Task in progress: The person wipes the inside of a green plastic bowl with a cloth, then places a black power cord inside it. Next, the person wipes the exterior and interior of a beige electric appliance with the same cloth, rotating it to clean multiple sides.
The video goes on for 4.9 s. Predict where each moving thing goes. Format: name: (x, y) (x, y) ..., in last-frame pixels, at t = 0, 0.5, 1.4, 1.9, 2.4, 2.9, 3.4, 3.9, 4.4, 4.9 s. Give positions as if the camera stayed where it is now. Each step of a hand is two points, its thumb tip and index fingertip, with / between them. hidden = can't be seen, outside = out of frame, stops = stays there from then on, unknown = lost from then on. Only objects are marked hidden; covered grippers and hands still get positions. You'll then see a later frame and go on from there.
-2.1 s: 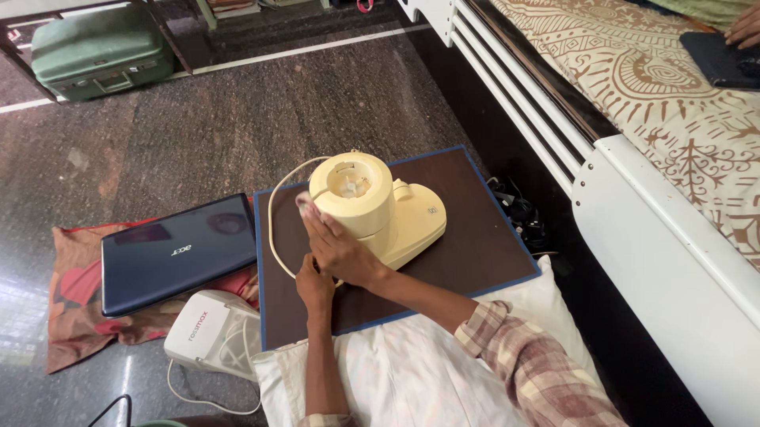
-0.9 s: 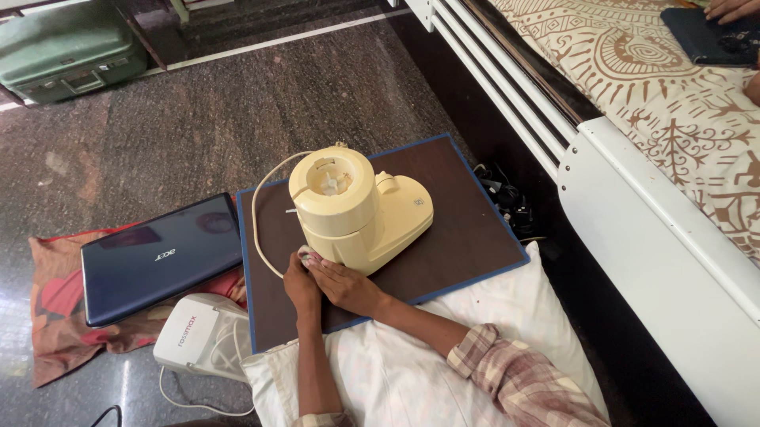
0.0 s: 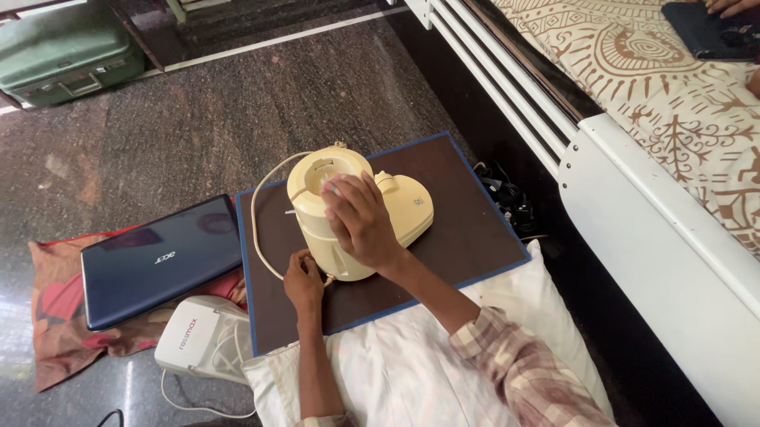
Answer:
pink and grey checked cloth: (334, 186) (327, 189) (309, 200) (311, 198) (311, 197) (311, 197) (328, 182) (327, 152) (335, 159) (321, 174)
right hand: (331, 211)/(324, 192) (325, 197)/(323, 186) (287, 220)/(292, 185) (292, 211)/(300, 178) (294, 210)/(300, 177) (297, 208)/(301, 178) (320, 185)/(321, 179) (302, 171)/(313, 179) (293, 176)/(309, 176) (313, 210)/(299, 185)

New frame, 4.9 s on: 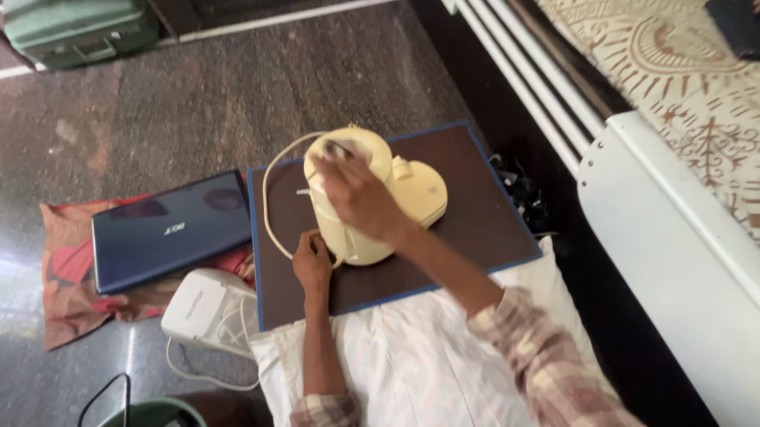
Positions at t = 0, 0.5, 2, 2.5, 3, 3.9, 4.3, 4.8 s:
pink and grey checked cloth: (340, 151) (378, 128) (400, 177) (405, 179) (405, 182) (418, 160) (412, 164) (410, 182)
right hand: (330, 187)/(317, 160) (386, 131)/(371, 123) (408, 176)/(410, 160) (411, 178)/(416, 164) (417, 182)/(422, 168) (415, 179)/(417, 172) (400, 170)/(410, 152) (400, 176)/(407, 167)

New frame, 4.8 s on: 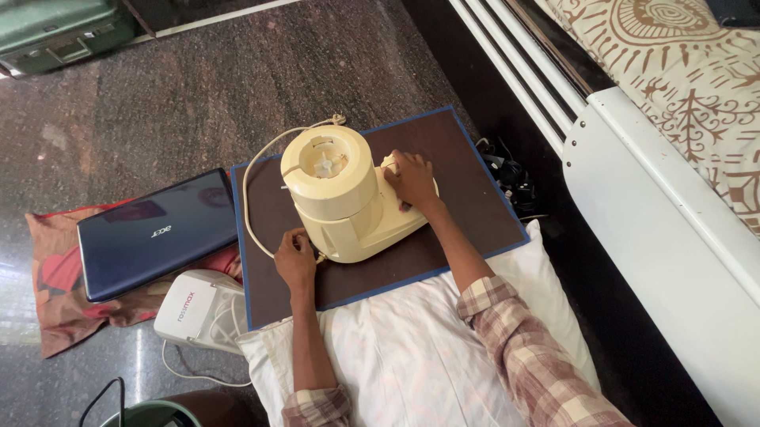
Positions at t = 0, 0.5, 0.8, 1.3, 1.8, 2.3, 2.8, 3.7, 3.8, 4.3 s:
pink and grey checked cloth: (398, 178) (400, 179) (397, 179) (398, 195) (397, 198) (398, 198) (398, 198) (417, 189) stops
left hand: (300, 235)/(302, 231) (301, 235)/(304, 232) (301, 235)/(303, 232) (301, 235)/(303, 232) (302, 235)/(304, 232) (302, 235)/(305, 231) (302, 236)/(304, 231) (278, 213)/(266, 206) (281, 186)/(263, 179) (308, 168)/(296, 151)
right hand: (388, 173)/(395, 163) (388, 171)/(395, 155) (388, 170)/(394, 153) (384, 157)/(394, 166) (384, 157)/(394, 169) (384, 157)/(392, 166) (390, 156)/(396, 168) (420, 171)/(419, 178) (427, 167)/(423, 179) (414, 173)/(415, 180)

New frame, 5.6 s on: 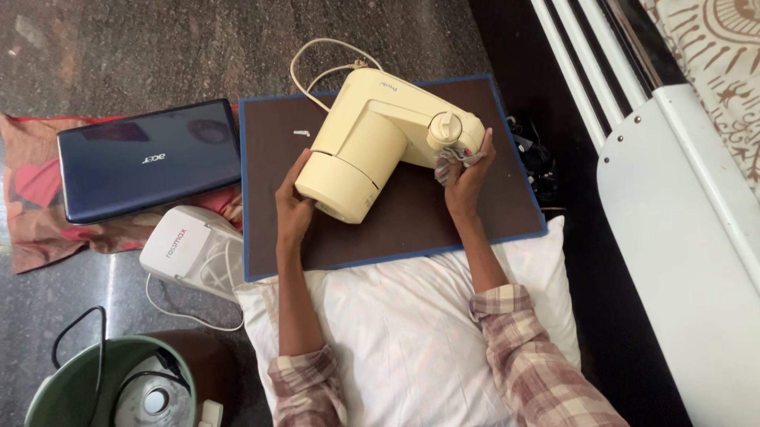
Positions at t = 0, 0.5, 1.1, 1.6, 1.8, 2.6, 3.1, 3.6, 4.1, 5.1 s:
beige electric mixer base: (378, 134) (382, 140) (377, 146) (378, 143) (378, 143) (378, 150) (377, 149) (376, 145) (376, 146) (382, 141)
pink and grey checked cloth: (450, 163) (433, 84) (340, 97) (343, 115) (404, 79) (411, 89) (362, 113) (350, 134) (336, 149) (386, 129)
left hand: (320, 190)/(308, 153) (323, 195)/(317, 158) (322, 193)/(316, 157) (322, 191)/(315, 155) (318, 195)/(312, 157) (316, 191)/(309, 161) (314, 194)/(306, 164) (316, 196)/(305, 167) (315, 197)/(306, 166) (328, 200)/(311, 168)
right hand: (458, 154)/(489, 132) (439, 94)/(440, 64) (332, 114)/(342, 76) (359, 128)/(341, 119) (420, 90)/(408, 84) (422, 120)/(405, 86) (371, 149)/(357, 124) (367, 163)/(351, 142) (356, 176)/(344, 156) (404, 138)/(401, 120)

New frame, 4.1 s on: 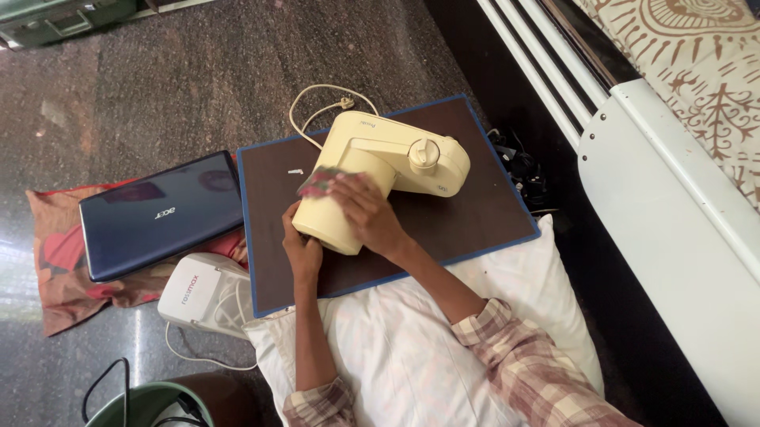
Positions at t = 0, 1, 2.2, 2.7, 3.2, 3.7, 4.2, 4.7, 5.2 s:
pink and grey checked cloth: (325, 183) (372, 158) (408, 139) (351, 179) (373, 113) (332, 138) (322, 164) (355, 102) (413, 123)
left hand: (311, 230)/(300, 202) (324, 231)/(305, 203) (326, 231)/(309, 200) (325, 231)/(309, 199) (327, 234)/(312, 201) (327, 236)/(311, 201) (325, 233)/(308, 199) stops
right hand: (347, 206)/(333, 188) (390, 164)/(384, 148) (411, 161)/(404, 147) (359, 194)/(349, 181) (370, 130)/(363, 121) (331, 147)/(327, 152) (315, 181)/(319, 172) (356, 117)/(353, 102) (405, 141)/(412, 117)

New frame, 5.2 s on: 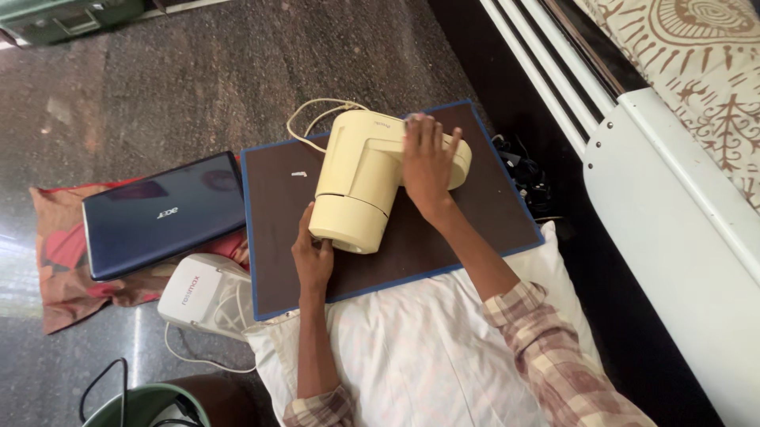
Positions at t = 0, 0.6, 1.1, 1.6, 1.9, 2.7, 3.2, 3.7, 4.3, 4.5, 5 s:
beige electric mixer base: (378, 172) (377, 169) (354, 171) (346, 178) (347, 172) (354, 177) (360, 168) (356, 171) (369, 155) (370, 150) (375, 151)
pink and grey checked cloth: (418, 122) (469, 152) (439, 161) (439, 230) (415, 142) (435, 153) (421, 130) (417, 130) (431, 140) (431, 142) (455, 161)
left hand: (326, 232)/(311, 200) (326, 229)/(309, 201) (282, 216)/(274, 208) (277, 195)/(279, 194) (277, 185)/(281, 183) (291, 209)/(294, 211) (325, 216)/(305, 211) (326, 173)/(289, 181) (387, 122)/(351, 110) (392, 111)/(361, 110) (402, 105)/(372, 102)
right hand: (409, 141)/(417, 116) (478, 142)/(468, 138) (417, 184)/(439, 166) (415, 226)/(427, 226) (422, 139)/(417, 125) (445, 171)/(439, 149) (440, 156)/(440, 146) (401, 176)/(427, 142) (423, 161)/(429, 159) (426, 159)/(430, 161) (456, 153)/(455, 152)

